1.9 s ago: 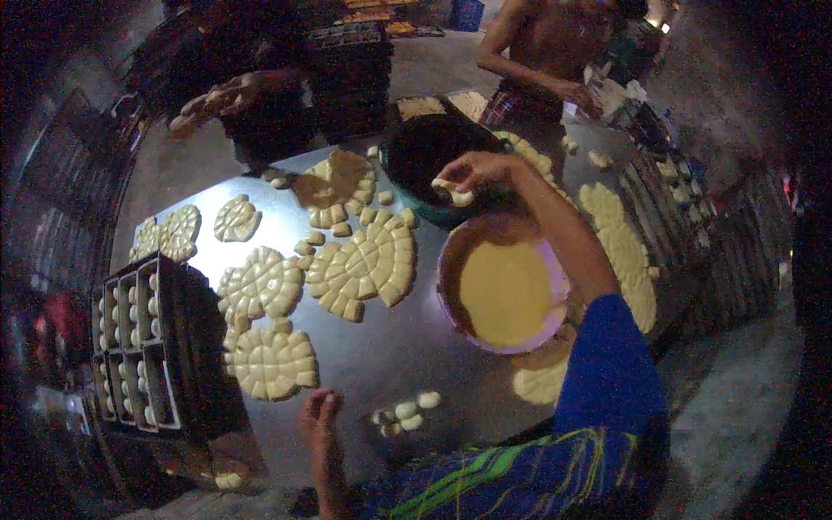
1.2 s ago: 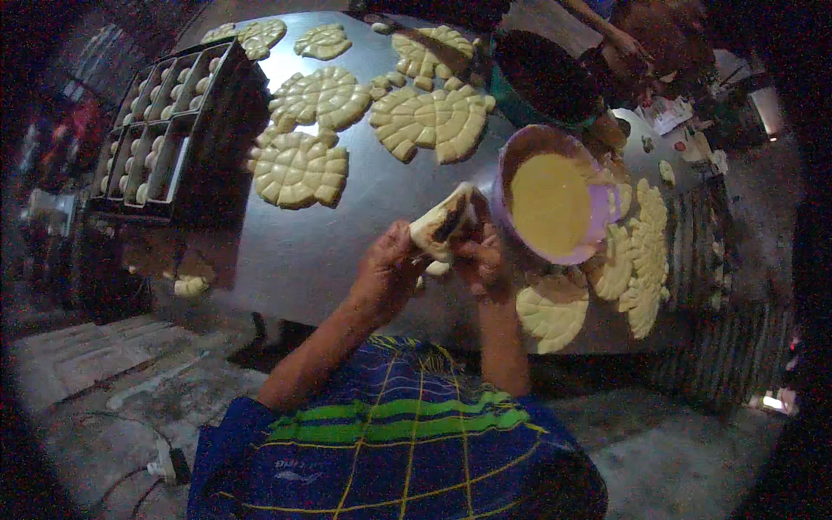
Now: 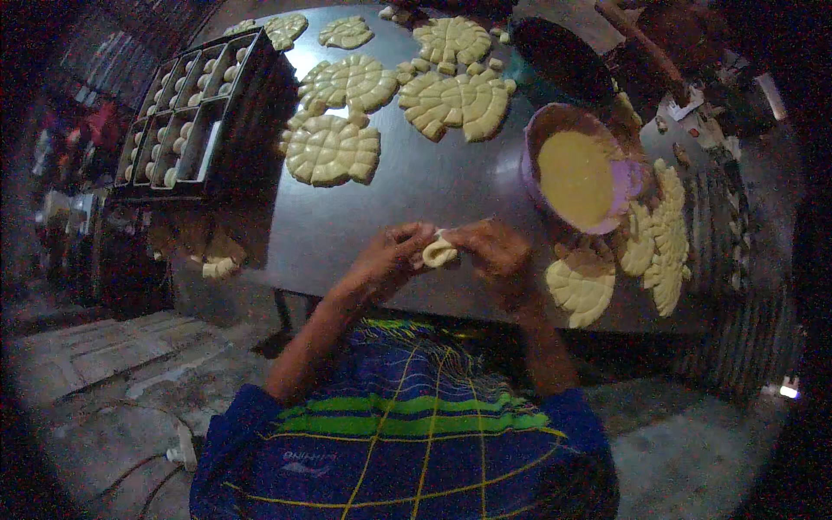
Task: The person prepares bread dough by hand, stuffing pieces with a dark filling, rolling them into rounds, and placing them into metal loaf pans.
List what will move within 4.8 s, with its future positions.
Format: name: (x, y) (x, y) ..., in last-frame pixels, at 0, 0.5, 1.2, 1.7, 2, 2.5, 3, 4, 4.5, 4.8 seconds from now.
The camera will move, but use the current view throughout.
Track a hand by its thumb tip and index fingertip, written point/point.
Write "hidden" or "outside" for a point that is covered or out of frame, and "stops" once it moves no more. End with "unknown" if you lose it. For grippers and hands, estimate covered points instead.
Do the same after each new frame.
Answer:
dough piece with dark filling: (439, 251) (408, 219) (389, 227) (423, 271) (444, 293) (459, 284) (467, 255) hidden hidden hidden
cluster of small dough balls: (444, 245) (444, 245) (444, 245) (444, 245) (444, 245) (444, 245) (444, 246) (434, 250) (465, 251) (383, 209)
left hand: (427, 225)/(438, 233) (402, 222)/(410, 206) (386, 215)/(396, 212) (417, 271)/(423, 265) (443, 292)/(445, 274) (453, 279)/(453, 241) (416, 255)/(410, 229) (417, 252)/(424, 228) (448, 255)/(453, 234) (381, 228)/(376, 211)
right hand: (462, 256)/(450, 231) (416, 225)/(426, 210) (392, 239)/(395, 226) (428, 272)/(431, 266) (454, 296)/(454, 294) (465, 289)/(462, 277) (470, 258)/(477, 238) (442, 258)/(440, 232) (464, 258)/(462, 235) (399, 214)/(387, 194)

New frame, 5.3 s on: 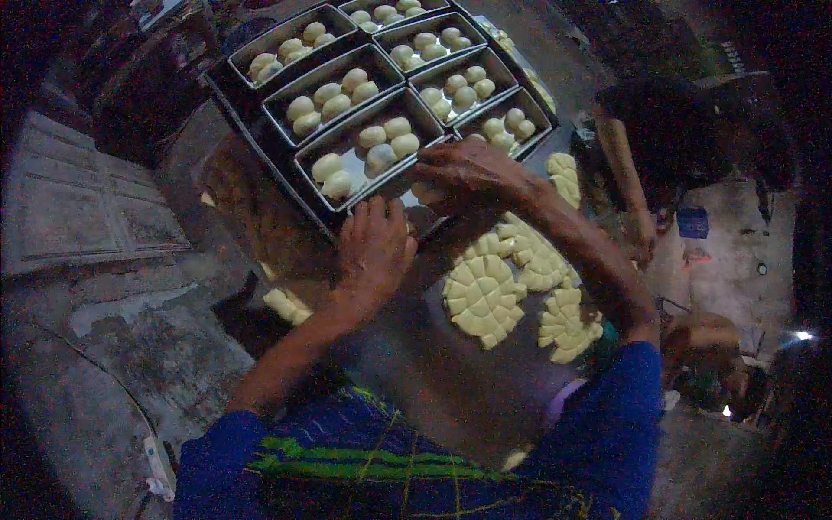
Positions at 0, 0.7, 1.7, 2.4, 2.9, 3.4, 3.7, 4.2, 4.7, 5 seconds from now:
left hand: (407, 239)/(396, 213) (413, 232)/(394, 194) (434, 210)/(424, 185) (376, 170)/(384, 134) (375, 166)/(384, 141) (373, 168)/(379, 143) (370, 169)/(379, 143) (366, 169)/(366, 130) (324, 166)/(316, 152) (275, 145)/(268, 147)
right hand: (437, 204)/(414, 178) (442, 207)/(414, 173) (451, 182)/(434, 164) (409, 150)/(382, 119) (414, 145)/(400, 140) (412, 146)/(397, 137) (414, 148)/(397, 137) (409, 134)/(386, 112) (378, 153)/(356, 135) (345, 193)/(318, 176)

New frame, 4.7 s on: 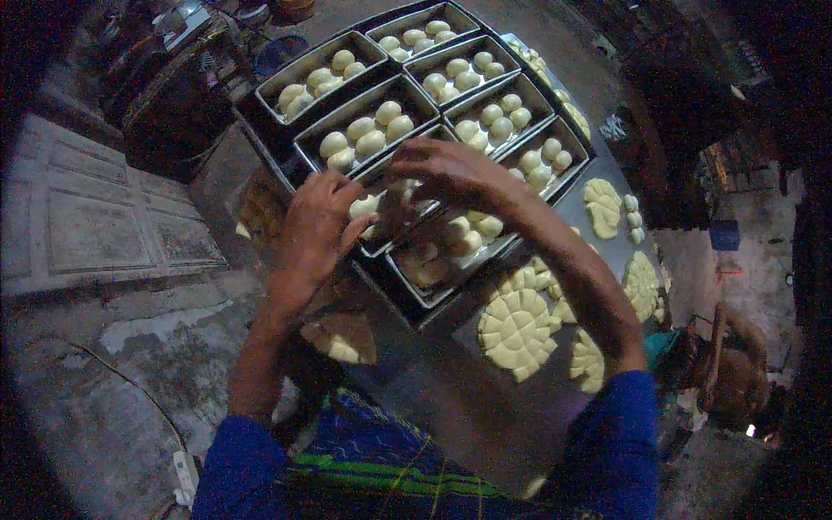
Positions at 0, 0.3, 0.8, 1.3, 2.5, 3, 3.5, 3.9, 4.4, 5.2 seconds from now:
dough piece with yellow filling: hidden hidden hidden hidden (542, 474) (534, 465) (527, 455) (519, 461) (569, 480) (622, 495)
left hand: (362, 207)/(353, 191) (311, 185)/(304, 187) (302, 232)/(296, 232) (301, 242)/(296, 242) (481, 490)/(498, 487) (526, 477)/(526, 462) (542, 445)/(543, 437) (543, 459)/(548, 435) (521, 503)/(539, 487) (520, 429)/(516, 420)
right hand: (417, 190)/(394, 172) (384, 230)/(356, 214) (381, 236)/(364, 222) (389, 231)/(363, 213) (544, 473)/(549, 469) (534, 468)/(542, 466) (518, 457)/(529, 447) (514, 460)/(519, 443) (511, 488)/(518, 470) (614, 503)/(629, 489)

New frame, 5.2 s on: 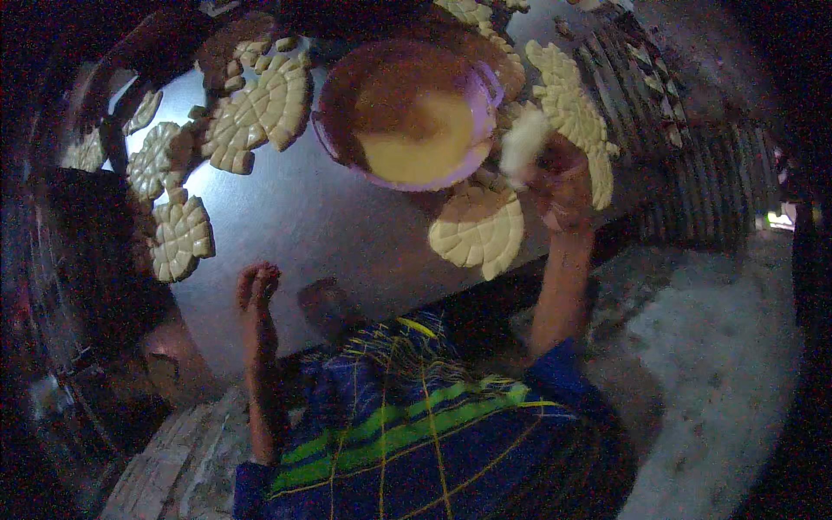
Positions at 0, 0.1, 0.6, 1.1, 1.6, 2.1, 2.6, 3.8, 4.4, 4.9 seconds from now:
dough piece with yellow filling: (523, 143) (449, 131) (432, 173) (360, 205) (318, 254) (280, 283) (266, 314) (240, 287) (249, 297) (253, 299)
left hand: (263, 274)/(267, 266) (249, 288)/(253, 279) (278, 302)/(279, 293) (326, 255)/(348, 239) (300, 286)/(308, 273) (260, 304)/(261, 288) (240, 332)/(228, 298) (218, 296)/(229, 281) (230, 316)/(234, 305) (248, 318)/(228, 279)
right hand: (526, 170)/(525, 123) (471, 160)/(452, 125) (434, 177)/(417, 173) (378, 227)/(344, 181) (324, 289)/(310, 222) (300, 310)/(279, 302) (277, 324)/(259, 319) (238, 314)/(220, 311) (237, 308)/(237, 297) (257, 299)/(255, 287)

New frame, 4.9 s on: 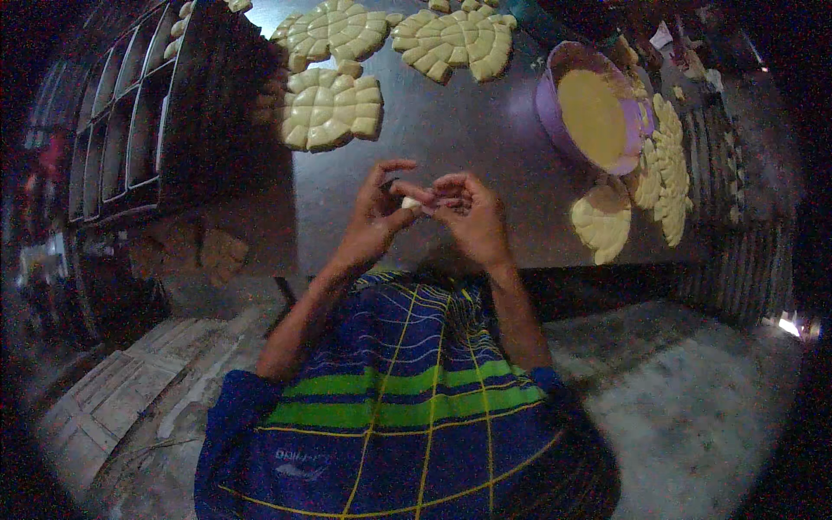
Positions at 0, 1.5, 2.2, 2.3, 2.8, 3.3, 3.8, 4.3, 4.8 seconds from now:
dough piece with yellow filling: (412, 203) (433, 193) stops
dough piece with dark filling: hidden (637, 218) (653, 99) (629, 40) (555, 27) (588, 16) (575, 139) (498, 174) (428, 227)
left hand: (424, 213)/(412, 165) (581, 226)/(591, 206) (537, 199)/(531, 187) (488, 196)/(487, 190) (444, 190)/(444, 188) (457, 186)/(454, 186) (511, 159)/(522, 154) (481, 180)/(474, 167) (420, 192)/(430, 196)
right hand: (434, 199)/(433, 187) (585, 219)/(587, 199) (621, 120)/(613, 89) (604, 49)/(594, 33) (552, 39)/(536, 34) (573, 23)/(555, 8) (551, 155)/(538, 109) (505, 200)/(496, 186) (466, 206)/(455, 196)

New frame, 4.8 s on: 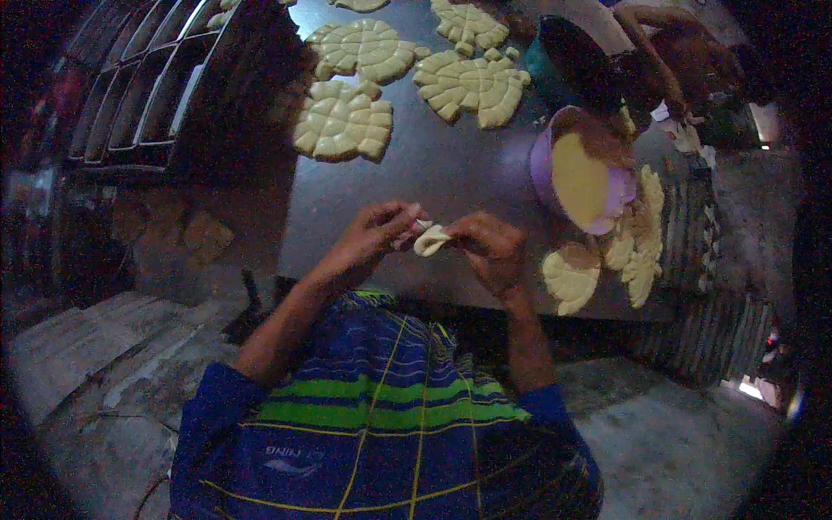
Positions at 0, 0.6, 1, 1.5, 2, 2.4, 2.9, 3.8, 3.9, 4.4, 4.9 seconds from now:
dough piece with dark filling: (430, 239) (396, 223) (393, 222) (403, 242) (402, 258) (413, 252) (423, 236) (438, 239) stops
small pale dough piece: hidden hidden hidden hidden hidden hidden hidden (534, 320) (517, 301) (558, 257) (595, 212)
left hand: (417, 214)/(424, 221) (393, 230)/(398, 209) (389, 220)/(394, 209) (394, 242)/(401, 235) (401, 262)/(404, 247) (400, 242)/(393, 194) (360, 218)/(359, 200) (483, 239)/(479, 235) (511, 259)/(504, 251) (586, 301)/(587, 284) (525, 270)/(522, 264)
right hand: (456, 236)/(449, 224) (403, 226)/(409, 211) (408, 235)/(409, 219) (407, 240)/(414, 226) (415, 264)/(418, 258) (419, 264)/(422, 252) (423, 262)/(420, 246) (539, 328)/(536, 319) (521, 308)/(519, 297) (524, 320)/(526, 304) (597, 228)/(593, 212)

